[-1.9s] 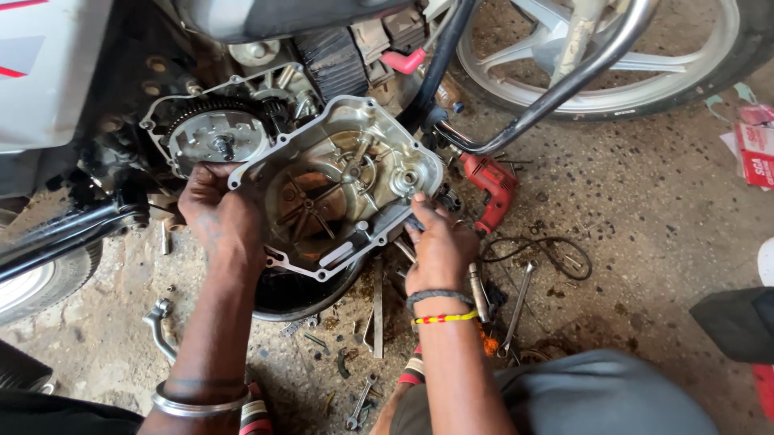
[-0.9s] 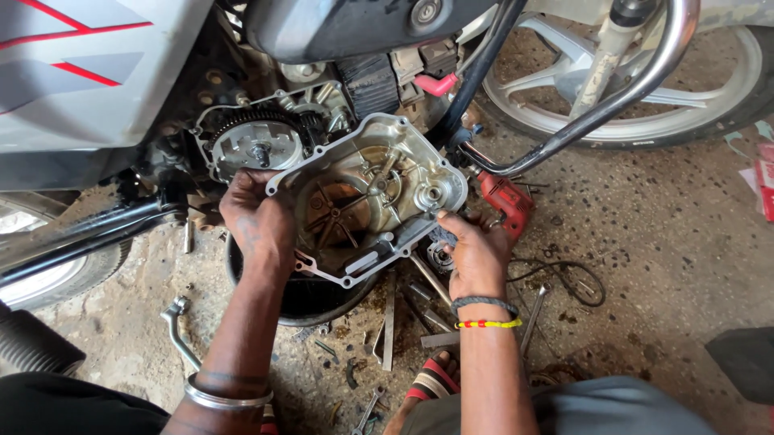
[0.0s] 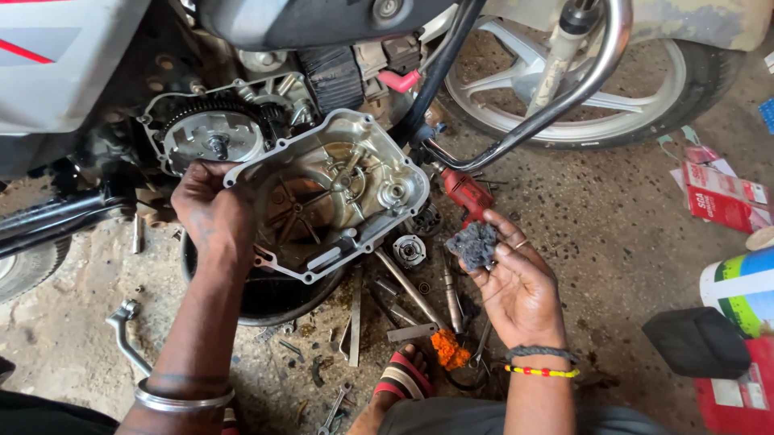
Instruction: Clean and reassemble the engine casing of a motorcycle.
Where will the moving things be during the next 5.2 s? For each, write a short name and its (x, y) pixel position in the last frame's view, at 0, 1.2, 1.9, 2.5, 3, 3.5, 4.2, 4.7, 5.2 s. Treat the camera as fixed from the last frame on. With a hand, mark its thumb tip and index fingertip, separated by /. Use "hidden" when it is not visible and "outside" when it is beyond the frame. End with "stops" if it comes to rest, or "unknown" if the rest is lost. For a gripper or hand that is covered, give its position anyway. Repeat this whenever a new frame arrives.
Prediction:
dark grey rag: (473, 245) (414, 230) (415, 224) (410, 217) (394, 260) (412, 252) (390, 238) (379, 251) (406, 229)
left hand: (254, 177)/(243, 170) (242, 183)/(236, 169) (249, 177)/(243, 167) (247, 180)/(240, 170) (245, 175)/(243, 167) (243, 176)/(240, 166) (245, 180)/(243, 173) (240, 194)/(243, 168) (239, 184)/(241, 173)
right hand: (501, 249)/(489, 214) (411, 233)/(426, 217) (402, 209)/(405, 212) (400, 210)/(417, 216) (390, 257)/(403, 248) (412, 257)/(410, 243) (396, 230)/(402, 227) (378, 238)/(388, 240) (411, 222)/(416, 219)

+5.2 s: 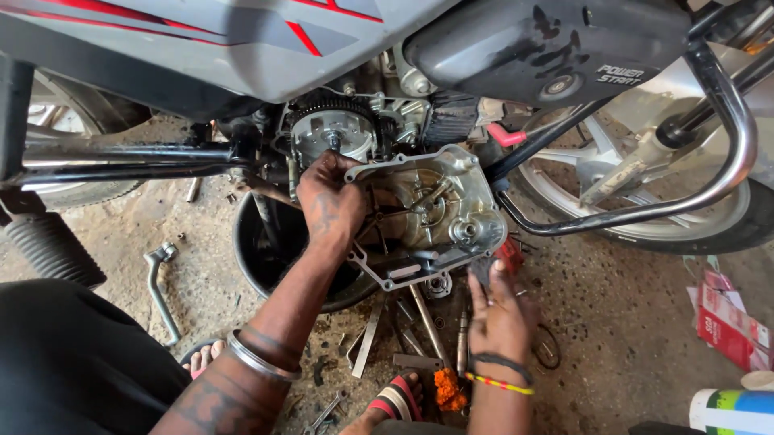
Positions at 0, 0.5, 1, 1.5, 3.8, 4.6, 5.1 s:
silver engine clutch cover: (424, 217) (423, 223) (424, 223) (433, 210) (460, 205) (459, 218) (455, 218)
dark grey rag: (481, 271) (404, 337) hidden hidden hidden hidden hidden
left hand: (352, 181)/(359, 173) (353, 186)/(359, 176) (349, 189)/(357, 178) (372, 178)/(371, 170) (396, 177)/(398, 162) (392, 193)/(391, 179) (388, 188)/(395, 178)
right hand: (491, 267)/(492, 264) (423, 316)/(435, 312) (406, 342)/(420, 354) outside (147, 273)/outside unknown

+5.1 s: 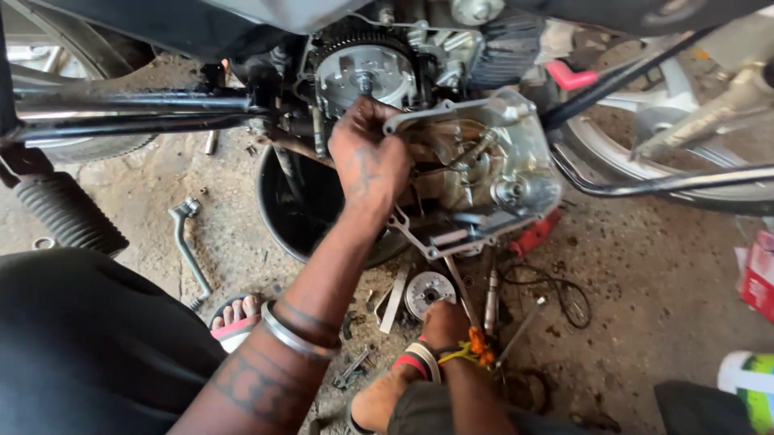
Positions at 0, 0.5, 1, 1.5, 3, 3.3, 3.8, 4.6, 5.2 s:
silver engine clutch cover: (472, 173) (464, 158) (459, 158) (470, 161) (472, 159) (463, 168) (458, 168) (465, 169) (472, 167)
orange rag: (480, 347) (480, 347) (480, 347) (480, 347) (462, 339) (531, 288) (557, 261) (509, 366) (509, 366)
left hand: (389, 133)/(399, 121) (382, 130)/(392, 111) (384, 125)/(389, 110) (383, 124)/(393, 106) (384, 113)/(394, 100) (384, 121)/(392, 107) (385, 122)/(389, 108) (385, 125)/(391, 114) (387, 125)/(399, 105)
right hand: (425, 315)/(425, 315) (369, 299)/(372, 288) (371, 297)/(375, 275) (406, 290)/(412, 277) (468, 314)/(471, 323) (523, 275)/(519, 276) (548, 244)/(555, 243) (399, 312)/(397, 318) (550, 258)/(559, 229)

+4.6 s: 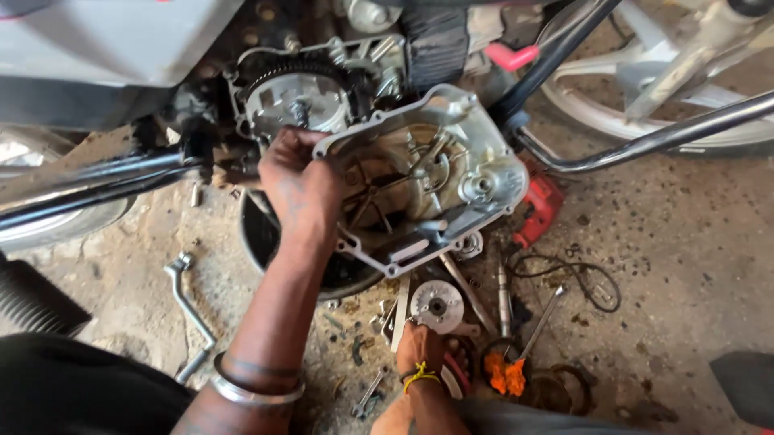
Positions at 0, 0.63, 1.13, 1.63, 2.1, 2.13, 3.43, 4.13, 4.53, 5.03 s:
dark grey rag: hidden (519, 261) (532, 243) (518, 201) (444, 249) (440, 252) (385, 272) (505, 212) (400, 271) (533, 218)
right hand: (410, 328)/(409, 334) (538, 254)/(539, 223) (543, 266)/(545, 233) (532, 211)/(526, 184) (461, 266)/(443, 238) (445, 277)/(427, 251) (382, 290)/(375, 281) (506, 218)/(513, 206) (407, 291)/(403, 276) (530, 223)/(526, 205)

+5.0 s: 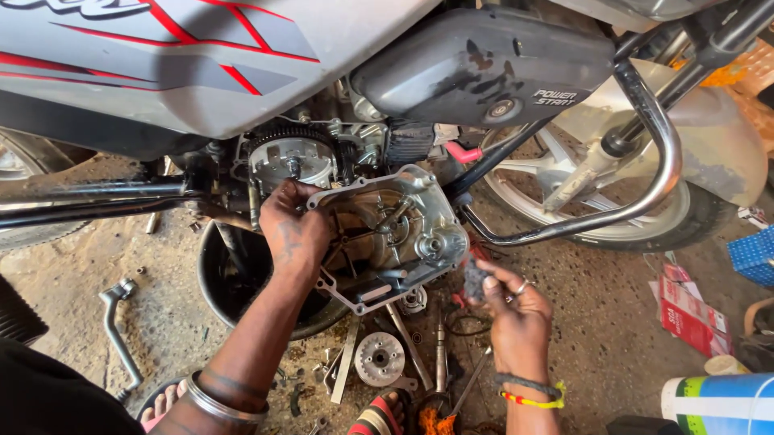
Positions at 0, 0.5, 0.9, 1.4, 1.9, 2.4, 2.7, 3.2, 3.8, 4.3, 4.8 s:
dark grey rag: (475, 282) (449, 291) (488, 291) (461, 252) (346, 319) (438, 330) (489, 217) (447, 175) (418, 318) (484, 227) (424, 282)
right hand: (473, 285)/(471, 270) (432, 282)/(434, 276) (494, 282)/(498, 275) (470, 260)/(470, 249) (350, 353)/(342, 337) (437, 336)/(428, 318) (499, 225)/(495, 202) (432, 196)/(441, 188) (419, 305)/(420, 303) (477, 222)/(481, 212) (425, 273)/(425, 272)

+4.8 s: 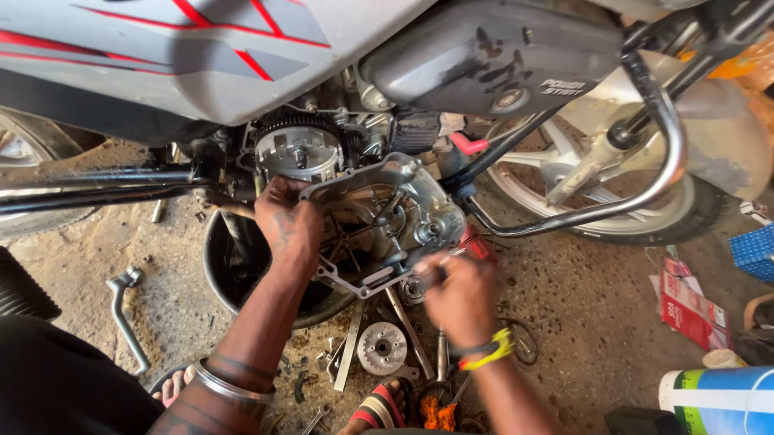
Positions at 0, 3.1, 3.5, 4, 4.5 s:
silver engine clutch cover: (380, 226) (312, 306) (221, 373) (272, 361) (271, 235)
dark grey rag: (423, 273) hidden hidden hidden outside
orange rag: (438, 413) hidden (432, 434) (430, 423) hidden
left hand: (305, 209)/(309, 191) (163, 269)/(154, 229) outside (37, 402)/outside (135, 232)/(90, 93)
right hand: (424, 264)/(424, 263) (621, 407)/(601, 384) (391, 391)/(403, 341) outside/(440, 292) (324, 315)/(421, 249)

